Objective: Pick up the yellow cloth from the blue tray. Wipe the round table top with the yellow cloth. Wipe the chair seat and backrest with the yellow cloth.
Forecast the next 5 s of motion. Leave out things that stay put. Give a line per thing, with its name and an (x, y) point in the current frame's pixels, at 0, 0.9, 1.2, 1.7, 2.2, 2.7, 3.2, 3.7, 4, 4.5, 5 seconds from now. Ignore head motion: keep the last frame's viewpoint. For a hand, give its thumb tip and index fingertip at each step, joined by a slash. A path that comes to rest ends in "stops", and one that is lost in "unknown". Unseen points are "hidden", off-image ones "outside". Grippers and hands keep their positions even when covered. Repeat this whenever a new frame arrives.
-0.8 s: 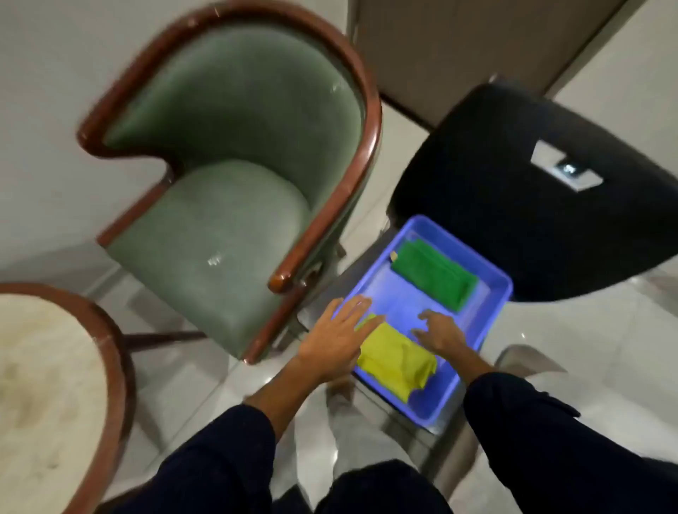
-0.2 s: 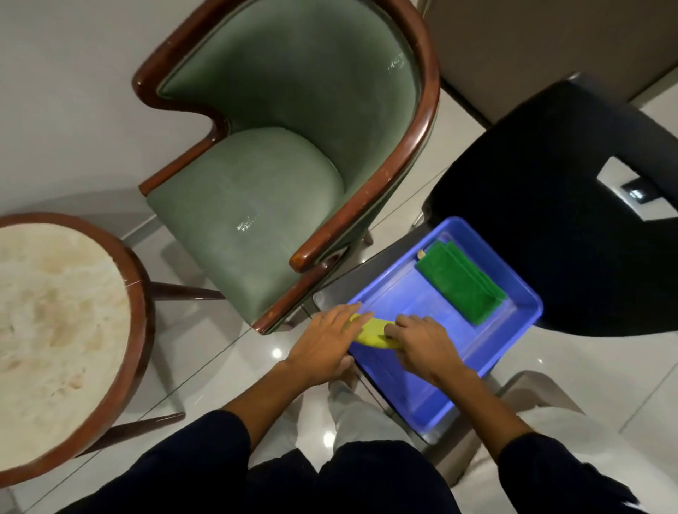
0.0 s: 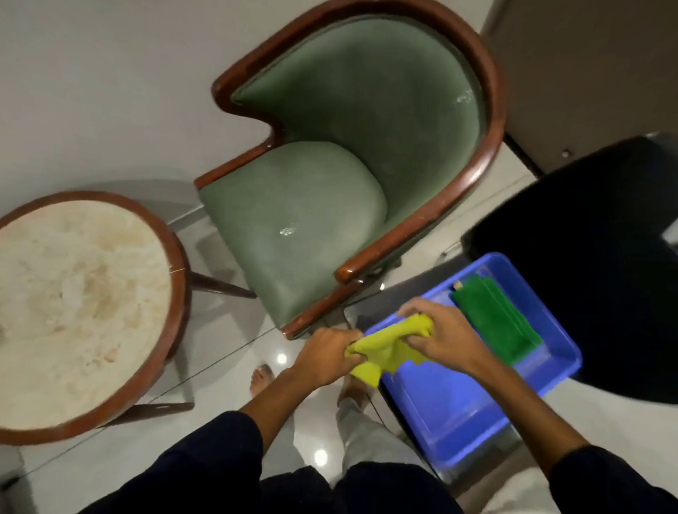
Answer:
yellow cloth: (388, 347) (156, 257) (125, 210) (175, 260) (302, 231) (250, 234) (341, 206) (268, 244) (274, 252) (410, 137) (467, 77)
left hand: (367, 357)/(363, 343) (106, 294)/(89, 281) (110, 298)/(92, 285) (141, 270)/(131, 256) (221, 228)/(223, 206) (214, 218)/(217, 203) (216, 220)/(217, 203) (235, 224)/(238, 227) (266, 243)/(268, 226) (388, 166)/(390, 170) (340, 49)/outside
right hand: (407, 339)/(402, 320) (140, 264)/(171, 242) (116, 221)/(127, 199) (191, 273)/(192, 251) (286, 234)/(300, 216) (238, 260)/(232, 239) (329, 194)/(345, 184) (261, 256)/(276, 239) (274, 268)/(300, 266) (450, 124)/(476, 91) (470, 62)/(506, 49)

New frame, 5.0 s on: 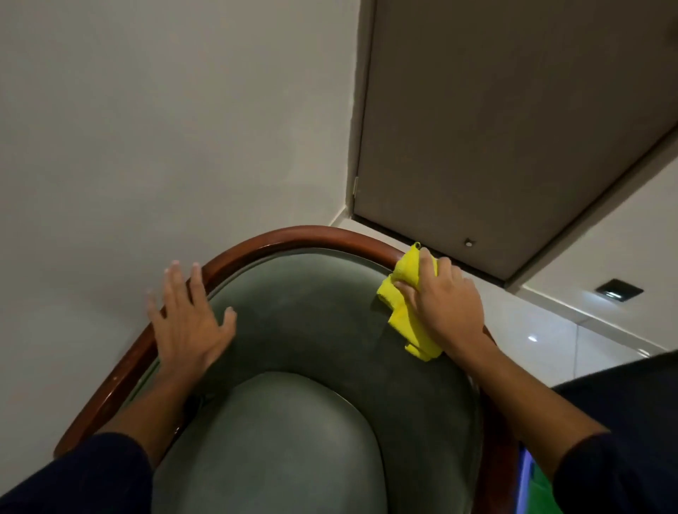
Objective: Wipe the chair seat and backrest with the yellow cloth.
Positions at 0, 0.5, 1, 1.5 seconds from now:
yellow cloth: (411, 302) (240, 286) (377, 298) outside
left hand: (236, 310)/(197, 267) (219, 303)/(184, 276) (222, 350)/(174, 300) outside
right hand: (402, 279)/(429, 253) (237, 319)/(218, 289) (385, 324)/(362, 284) outside

